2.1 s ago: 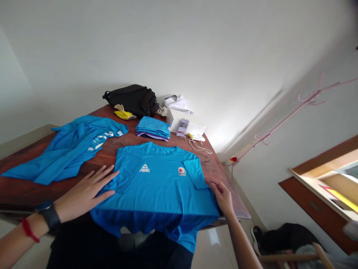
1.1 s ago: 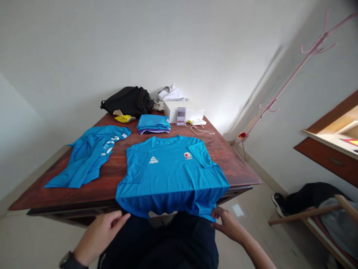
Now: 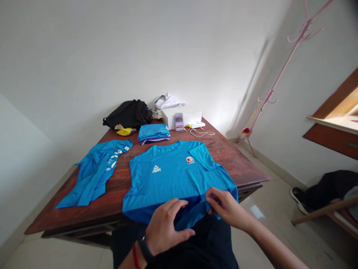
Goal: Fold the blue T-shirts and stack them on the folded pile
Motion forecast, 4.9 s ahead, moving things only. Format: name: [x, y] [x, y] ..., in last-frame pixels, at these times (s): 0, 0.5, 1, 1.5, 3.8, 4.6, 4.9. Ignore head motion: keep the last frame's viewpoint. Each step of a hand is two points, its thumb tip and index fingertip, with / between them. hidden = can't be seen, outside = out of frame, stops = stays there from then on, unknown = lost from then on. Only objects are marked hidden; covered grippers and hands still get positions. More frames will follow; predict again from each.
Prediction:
blue T-shirt with white print: [178, 182] [169, 179] [172, 173] [171, 181] [171, 185] [170, 174] [170, 172]
left hand: [192, 232]/[188, 205] [186, 185]/[184, 197] [184, 178]/[181, 189] [193, 206]/[186, 204] [101, 173]/[103, 172] [132, 149]/[131, 150] [133, 147]/[132, 149]
right hand: [206, 199]/[207, 204] [189, 188]/[184, 177] [191, 175]/[187, 171] [202, 170]/[204, 170] [244, 149]/[246, 150] [201, 138]/[203, 141] [202, 138]/[203, 139]

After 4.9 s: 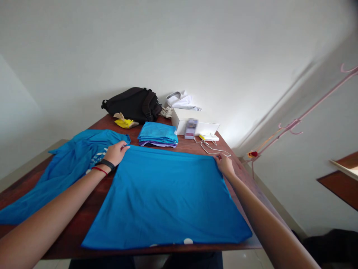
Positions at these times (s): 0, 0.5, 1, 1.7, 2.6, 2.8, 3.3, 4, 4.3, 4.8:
blue T-shirt with white print: [169, 196] [170, 198] [174, 199] [174, 199] [175, 201] [173, 201] [174, 201] [174, 201] [172, 201] [171, 210]
left hand: [129, 147]/[127, 148] [132, 146]/[131, 138] [174, 173]/[175, 162] [153, 177]/[152, 162] [94, 247]/[91, 221] [95, 254]/[90, 231] [94, 252]/[88, 235] [94, 249]/[87, 237] [93, 253]/[87, 241] outside/[79, 264]
right hand: [215, 157]/[215, 158] [214, 155]/[216, 154] [177, 166]/[180, 158] [209, 169]/[212, 162] [252, 233]/[245, 232] [250, 236]/[242, 231] [247, 234]/[254, 244] [249, 232]/[249, 236] [245, 239]/[251, 245] [262, 256]/[253, 242]

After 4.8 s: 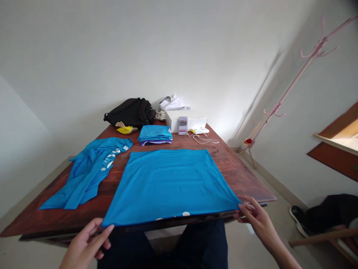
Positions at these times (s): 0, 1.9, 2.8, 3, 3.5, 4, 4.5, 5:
left hand: [115, 229]/[109, 227] [132, 149]/[132, 149] [173, 156]/[172, 152] [163, 156]/[161, 151] [146, 154]/[141, 150] [146, 158]/[143, 152] stops
right hand: [239, 205]/[237, 201] [209, 147]/[208, 148] [172, 158]/[171, 152] [180, 155]/[182, 149] [194, 152]/[196, 147] [197, 153]/[195, 150] stops

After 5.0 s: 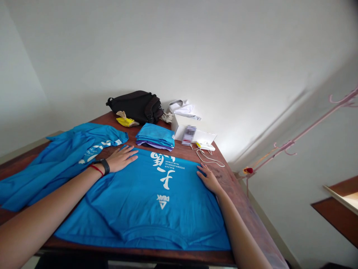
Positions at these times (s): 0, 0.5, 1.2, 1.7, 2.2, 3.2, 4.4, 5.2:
right hand: [197, 172]/[196, 166] [197, 172]/[196, 166] [197, 172]/[196, 166] [197, 172]/[196, 166] [198, 172]/[196, 166] [146, 186]/[150, 192] [79, 221]/[81, 217] [48, 255]/[78, 217]

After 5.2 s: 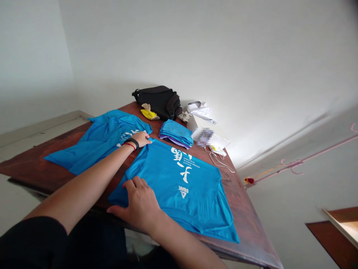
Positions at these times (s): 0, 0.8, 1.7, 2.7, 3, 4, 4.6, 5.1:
blue T-shirt with white print: [176, 188] [176, 187] [178, 186] [180, 185] [187, 193] [205, 205] [194, 199] [210, 205]
left hand: [152, 142]/[150, 140] [151, 138]/[150, 132] [152, 138]/[151, 134] [150, 139]/[152, 135] [148, 146]/[152, 143] [161, 174]/[169, 164] [144, 182]/[147, 175] [178, 144]/[170, 141]
right hand: [107, 212]/[124, 189] [112, 199]/[119, 191] [127, 183]/[128, 181] [151, 176]/[152, 179] [163, 195]/[161, 197] [236, 235]/[222, 235] [225, 233]/[210, 225] [267, 246]/[249, 243]

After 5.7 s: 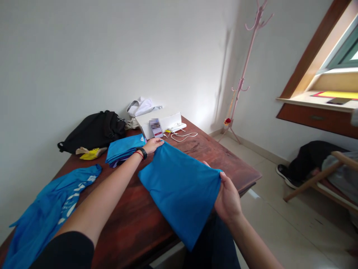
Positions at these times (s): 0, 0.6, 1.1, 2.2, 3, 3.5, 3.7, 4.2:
left hand: [167, 142]/[165, 144] [174, 146]/[173, 147] [173, 146]/[173, 146] [192, 169]/[186, 155] [207, 234]/[218, 215] [159, 164]/[155, 155] [167, 172]/[165, 160] [161, 175]/[161, 163]
right hand: [219, 171]/[207, 165] [219, 170]/[209, 164] [222, 174]/[225, 180] [170, 158]/[167, 156] [164, 164]/[161, 156] stops

